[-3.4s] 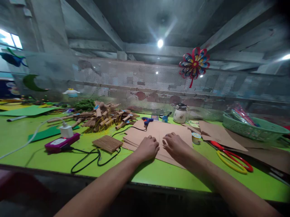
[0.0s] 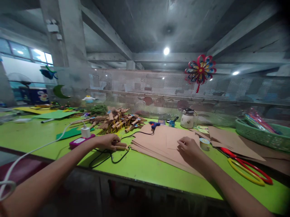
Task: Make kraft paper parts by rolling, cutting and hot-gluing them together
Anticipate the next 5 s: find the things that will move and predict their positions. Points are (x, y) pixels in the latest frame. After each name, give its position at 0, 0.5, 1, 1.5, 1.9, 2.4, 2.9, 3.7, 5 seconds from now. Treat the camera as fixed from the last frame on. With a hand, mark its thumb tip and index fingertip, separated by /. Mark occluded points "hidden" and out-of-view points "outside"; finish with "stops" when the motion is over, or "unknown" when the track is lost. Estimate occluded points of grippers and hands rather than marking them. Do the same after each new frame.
pleated brown kraft paper piece: (116, 146) (122, 136) (150, 139) (165, 140) (163, 144) (163, 155) (163, 157) (166, 155) (161, 143)
left hand: (115, 148)/(116, 145) (123, 142)/(128, 136) (150, 146)/(155, 137) (162, 145)/(168, 137) (166, 151)/(168, 143) (167, 160)/(168, 154) (167, 161)/(166, 158) (169, 156)/(165, 157) (167, 144)/(164, 147)

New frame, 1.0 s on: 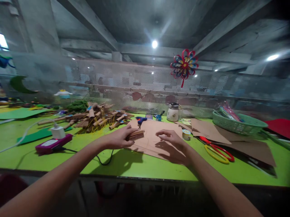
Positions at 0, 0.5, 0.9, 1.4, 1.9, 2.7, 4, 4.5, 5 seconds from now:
pleated brown kraft paper piece: (133, 135) (149, 135) (147, 139) (147, 150) (147, 152) (150, 150) (146, 139) stops
left hand: (133, 143)/(139, 133) (145, 141)/(152, 132) (150, 146)/(152, 137) (151, 154)/(152, 149) (151, 155)/(150, 153) (153, 150)/(149, 152) (151, 139)/(149, 142) (151, 140)/(149, 142) unknown
right hand: (160, 141)/(156, 137) (156, 143)/(151, 133) (162, 140)/(164, 146) (181, 152)/(183, 156) (162, 151)/(158, 145) (155, 150)/(157, 153) (153, 156)/(156, 155) (170, 129)/(171, 133) (164, 135)/(165, 130)

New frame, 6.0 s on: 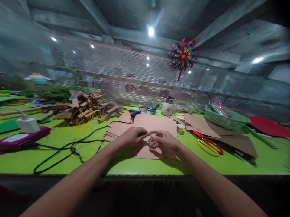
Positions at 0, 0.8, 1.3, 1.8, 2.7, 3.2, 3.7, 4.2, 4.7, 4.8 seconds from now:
pleated brown kraft paper piece: (144, 136) (143, 145) (143, 144) (141, 145) (140, 145) (139, 146) stops
blue hot glue gun: (135, 113) (135, 113) (135, 113) (135, 113) (135, 113) (135, 113) (135, 113) (133, 110) (165, 97) (172, 100)
left hand: (147, 136)/(148, 137) (149, 146)/(146, 148) (147, 147)/(145, 149) (144, 146)/(142, 148) (145, 146)/(139, 148) (144, 146)/(138, 149) (142, 146)/(137, 149) unknown
right hand: (153, 135)/(151, 135) (186, 142)/(186, 145) (182, 138)/(179, 135) (144, 147)/(145, 147) (167, 130)/(166, 130) (194, 125)/(193, 132) (142, 110)/(143, 113) (131, 105)/(132, 106) (161, 102)/(165, 99) (170, 105)/(172, 102)

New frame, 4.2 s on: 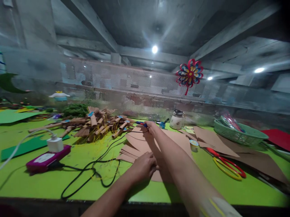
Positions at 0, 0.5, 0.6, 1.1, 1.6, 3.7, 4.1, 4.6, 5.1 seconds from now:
blue hot glue gun: (145, 125) (180, 115) (188, 118) (195, 132) (184, 149) (181, 144) (182, 146) (186, 149) (187, 143)
right hand: (144, 120)/(144, 121) (176, 120)/(179, 117) (185, 123)/(187, 119) (195, 136)/(191, 132) (187, 154)/(185, 157) (181, 148)/(178, 156) (185, 148)/(182, 155) (189, 150)/(185, 159) (191, 143)/(186, 149)

